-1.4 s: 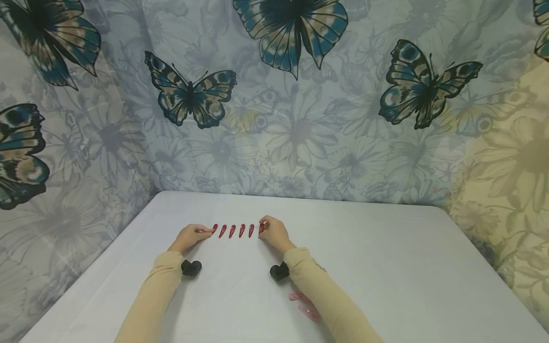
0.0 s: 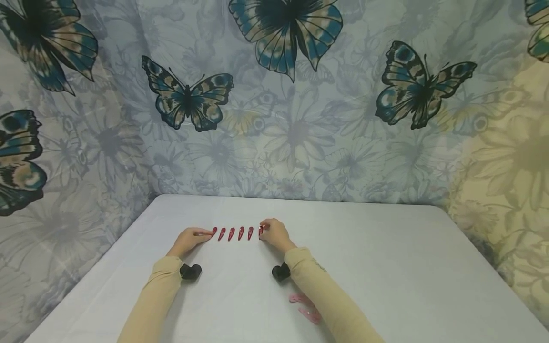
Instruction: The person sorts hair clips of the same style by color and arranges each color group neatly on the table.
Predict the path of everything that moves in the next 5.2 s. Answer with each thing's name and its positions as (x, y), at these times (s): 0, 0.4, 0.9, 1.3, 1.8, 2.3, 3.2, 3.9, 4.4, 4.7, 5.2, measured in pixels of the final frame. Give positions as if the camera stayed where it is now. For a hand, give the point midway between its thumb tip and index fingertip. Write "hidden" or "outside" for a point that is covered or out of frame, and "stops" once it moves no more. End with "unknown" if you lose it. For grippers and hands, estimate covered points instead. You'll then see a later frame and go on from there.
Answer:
left hand: (218, 237) (217, 236) (217, 233) (212, 224) (245, 236) (282, 275) (301, 299) (299, 298) (296, 294) (295, 293) (295, 289)
right hand: (267, 232) (273, 227) (305, 241) (318, 258) (320, 273) (322, 290) (315, 303) stops

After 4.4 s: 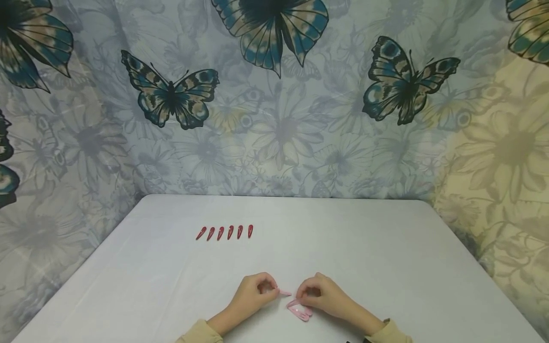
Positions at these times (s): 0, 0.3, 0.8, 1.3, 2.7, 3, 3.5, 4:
pink snap hair clip: (282, 293) (281, 290) (279, 294) (274, 295) (258, 282) (239, 276) (194, 262) (189, 259)
left hand: (285, 292) (284, 292) (284, 287) (284, 294) (268, 279) (250, 274) (204, 261) (198, 260)

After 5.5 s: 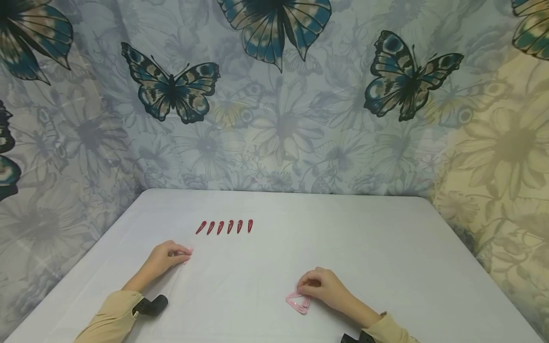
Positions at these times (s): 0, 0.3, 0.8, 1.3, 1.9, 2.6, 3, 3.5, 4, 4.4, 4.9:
pink snap hair clip: (294, 294) (296, 294) (296, 287) (299, 283) (299, 281) (296, 282) (272, 272) (258, 261) (245, 256) (238, 251) (227, 249)
right hand: (305, 291) (305, 292) (307, 282) (309, 275) (310, 279) (304, 274) (279, 270) (263, 261) (250, 256) (243, 251) (233, 249)

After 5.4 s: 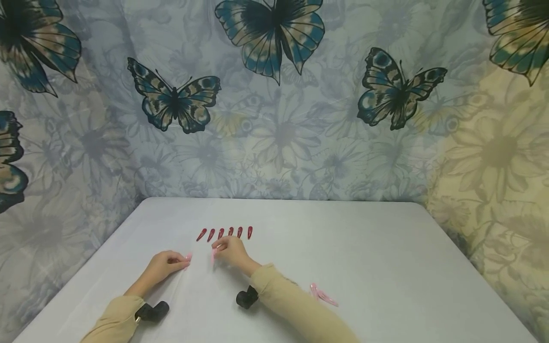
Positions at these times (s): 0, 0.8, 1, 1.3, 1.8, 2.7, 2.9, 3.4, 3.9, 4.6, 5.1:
pink snap hair clip: (215, 254) (203, 258) stops
right hand: (222, 253) (211, 255) (209, 256) (209, 256) (208, 257) (211, 257) (210, 256) (208, 250) (210, 239) (236, 247) (270, 253)

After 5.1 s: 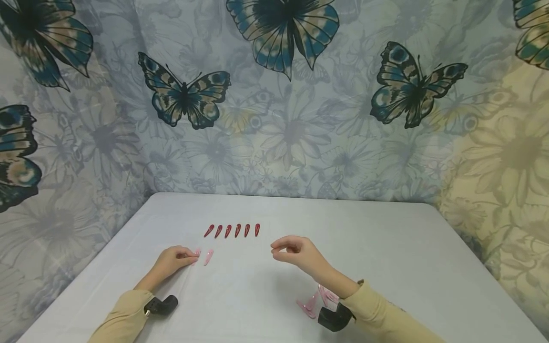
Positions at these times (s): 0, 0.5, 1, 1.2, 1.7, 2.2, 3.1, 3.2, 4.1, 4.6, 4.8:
pink snap hair clip: (312, 302) (312, 302) (312, 302) (312, 302) (311, 303) (308, 295) (308, 281) stops
right hand: (279, 252) (305, 270) (314, 284) (316, 286) (317, 295) (316, 294) (317, 284) stops

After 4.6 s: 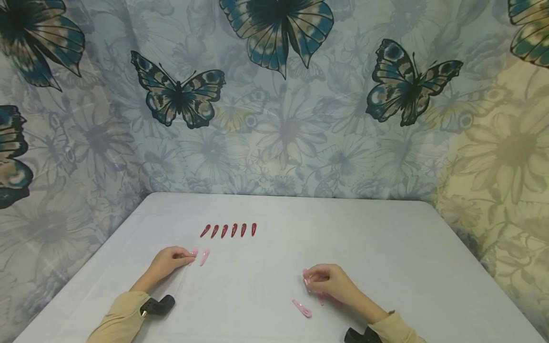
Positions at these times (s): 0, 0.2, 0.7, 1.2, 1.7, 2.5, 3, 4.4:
pink snap hair clip: (307, 280) (307, 280) (306, 277) (302, 273) (292, 259) (260, 255) (238, 248) (219, 257)
right hand: (313, 284) (314, 285) (312, 281) (308, 275) (298, 264) (267, 259) (243, 250) (224, 257)

